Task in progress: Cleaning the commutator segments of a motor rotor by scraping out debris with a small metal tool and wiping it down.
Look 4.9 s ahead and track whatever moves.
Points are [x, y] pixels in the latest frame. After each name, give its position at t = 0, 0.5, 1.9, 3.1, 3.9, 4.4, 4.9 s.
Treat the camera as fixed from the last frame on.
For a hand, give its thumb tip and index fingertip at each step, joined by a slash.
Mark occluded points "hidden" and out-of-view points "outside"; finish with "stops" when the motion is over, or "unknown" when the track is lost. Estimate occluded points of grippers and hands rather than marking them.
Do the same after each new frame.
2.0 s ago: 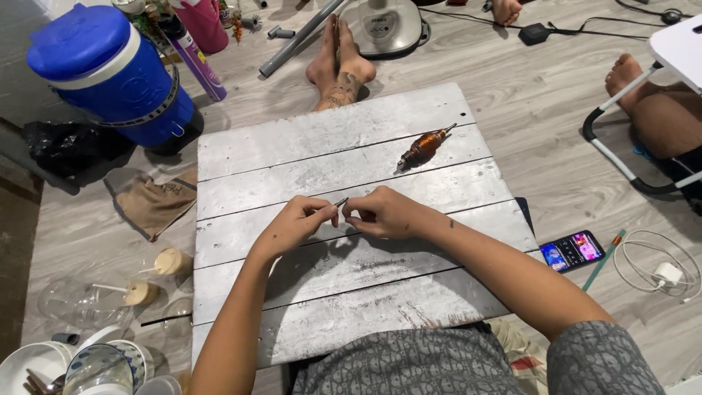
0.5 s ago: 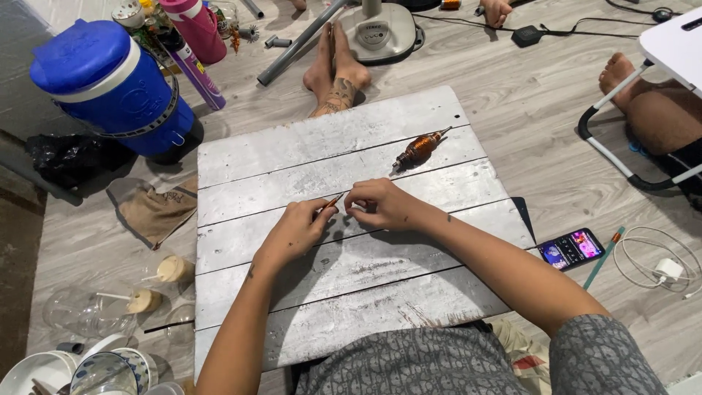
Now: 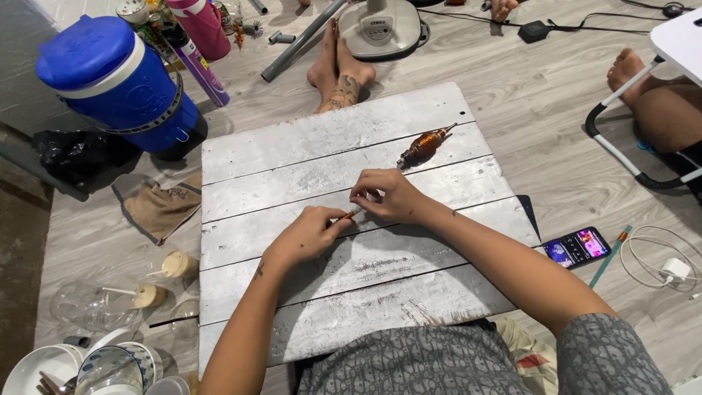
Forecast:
small metal rod tool wrapped in copper wire: [348, 216] [335, 193] [334, 197] [347, 219] [339, 205] [346, 211] [338, 210]
left hand: [343, 219]/[347, 229] [332, 201]/[339, 200] [329, 207]/[337, 213] [339, 225]/[345, 229] [336, 209]/[342, 218] [340, 220]/[347, 226] [335, 218]/[343, 224]
right hand: [354, 199]/[354, 199] [358, 208]/[354, 206] [352, 211]/[352, 211] [354, 210]/[356, 208] [351, 211]/[349, 209] [358, 204]/[355, 204] [349, 216]/[349, 215]

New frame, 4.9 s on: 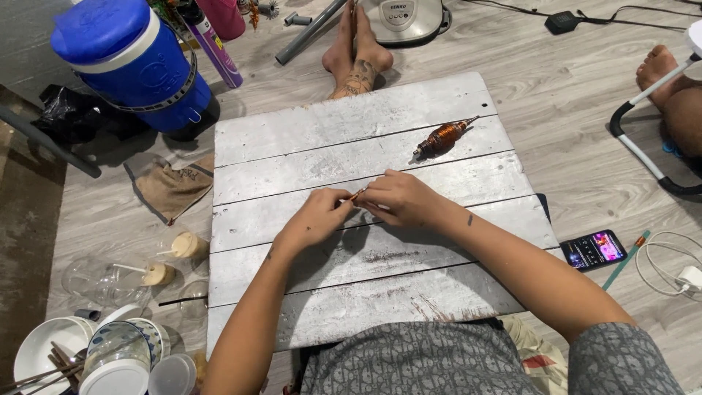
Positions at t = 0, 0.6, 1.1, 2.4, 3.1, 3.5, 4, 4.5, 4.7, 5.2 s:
small metal rod tool wrapped in copper wire: [353, 197] [369, 220] [357, 190] [373, 201] [362, 195] stops
smartphone with lit screen: [592, 250] [592, 250] [592, 250] [592, 250] [571, 251] [580, 250] stops
teal pencil-like stick with orange band: [625, 261] [625, 261] [625, 261] [625, 261] [625, 261] [641, 275] [645, 260] stops
left hand: [349, 205]/[357, 211] [355, 226]/[360, 241] [347, 201]/[353, 213] [370, 207]/[363, 216] [354, 200]/[354, 218] stops
right hand: [364, 204]/[364, 203] [366, 194]/[368, 192] [363, 201]/[367, 202] [603, 147]/[593, 134] [594, 271]/[569, 227] [569, 261]/[597, 242] [564, 242]/[597, 233] stops

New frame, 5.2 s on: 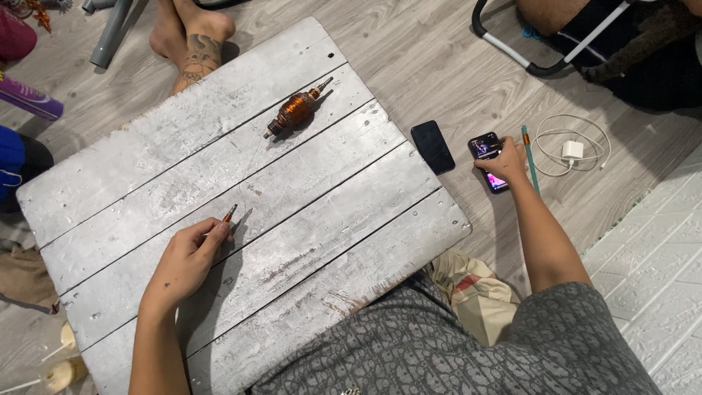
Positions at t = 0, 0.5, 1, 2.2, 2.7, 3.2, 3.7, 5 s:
small metal rod tool wrapped in copper wire: [229, 215] [228, 213] [203, 213] [207, 235] [219, 236] [213, 225] [193, 227] [220, 230]
smartphone with lit screen: [490, 162] [490, 161] [482, 190] stops
left hand: [221, 227]/[233, 243] [222, 221]/[232, 240] [202, 226]/[208, 246] [205, 241]/[220, 248] [210, 257]/[228, 257] [207, 241]/[219, 243] [188, 246]/[202, 253] [218, 240]/[224, 256]
right hand: [472, 162]/[500, 139] [473, 163]/[503, 134] [424, 100]/[422, 69] [218, 239]/[213, 237] [222, 219]/[220, 217] [219, 245]/[217, 243] [226, 225]/[222, 223] [226, 218]/[227, 217]

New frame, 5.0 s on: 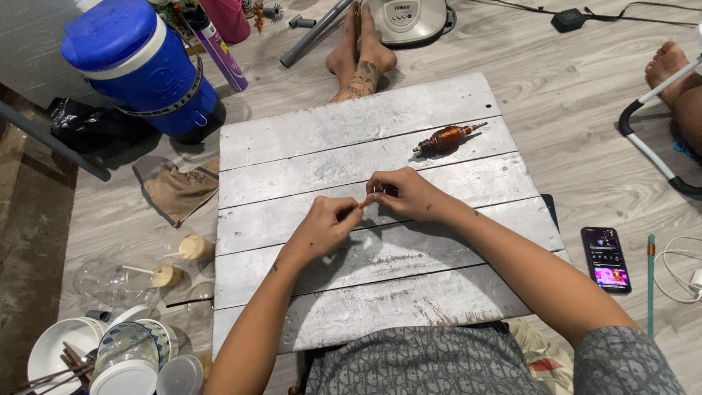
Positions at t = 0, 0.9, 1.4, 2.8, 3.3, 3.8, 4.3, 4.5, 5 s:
small metal rod tool wrapped in copper wire: [365, 203] [358, 179] [372, 210] [357, 203] [361, 205] [360, 212] [358, 196] [372, 215] [354, 191]
left hand: [362, 210]/[357, 226] [352, 189]/[357, 207] [371, 220]/[364, 228] [356, 217]/[355, 221] [349, 214]/[355, 228] [358, 220]/[359, 227] [355, 206]/[357, 215] [369, 222]/[368, 233] [347, 200]/[350, 208]
right hand: [372, 196]/[373, 195] [373, 203]/[368, 199] [372, 202]/[375, 200] [371, 217]/[369, 214] [370, 207]/[373, 208] [367, 212]/[369, 209] [372, 209]/[372, 208] [374, 207]/[375, 204] [374, 209]/[371, 209]

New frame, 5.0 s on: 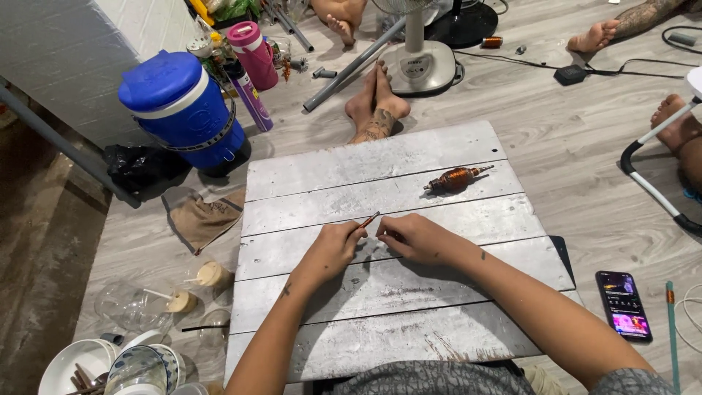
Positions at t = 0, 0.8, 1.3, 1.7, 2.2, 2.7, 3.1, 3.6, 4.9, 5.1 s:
small metal rod tool wrapped in copper wire: [367, 222] [376, 235] [373, 222] [391, 258] [367, 221] [369, 216] [382, 244] [364, 220] [380, 257] [366, 238]
left hand: [361, 229]/[363, 237] [374, 240]/[369, 247] [369, 228]/[372, 243] [382, 260]/[380, 272] [362, 229]/[363, 241] [362, 225]/[364, 244] [377, 250]/[378, 262] [359, 227]/[361, 243] [375, 265]/[378, 274] [364, 247]/[368, 254]

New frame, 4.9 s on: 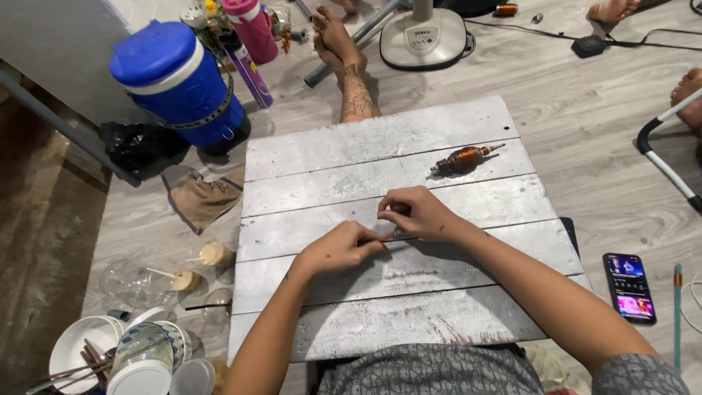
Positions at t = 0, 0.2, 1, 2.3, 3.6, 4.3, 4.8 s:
small metal rod tool wrapped in copper wire: [384, 238] [369, 218] [365, 216] [382, 242] [367, 209] [364, 210] [374, 232]
left hand: [379, 246]/[381, 255] [367, 229]/[371, 235] [361, 223]/[363, 235] [375, 248]/[373, 261] [361, 220]/[364, 224] [359, 217]/[363, 225] [374, 235]/[375, 241]
right hand: [383, 214]/[384, 215] [378, 223]/[380, 223] [378, 226]/[376, 225] [384, 213]/[384, 214] [383, 232]/[382, 230] [382, 230]/[383, 227] [383, 220]/[383, 217]

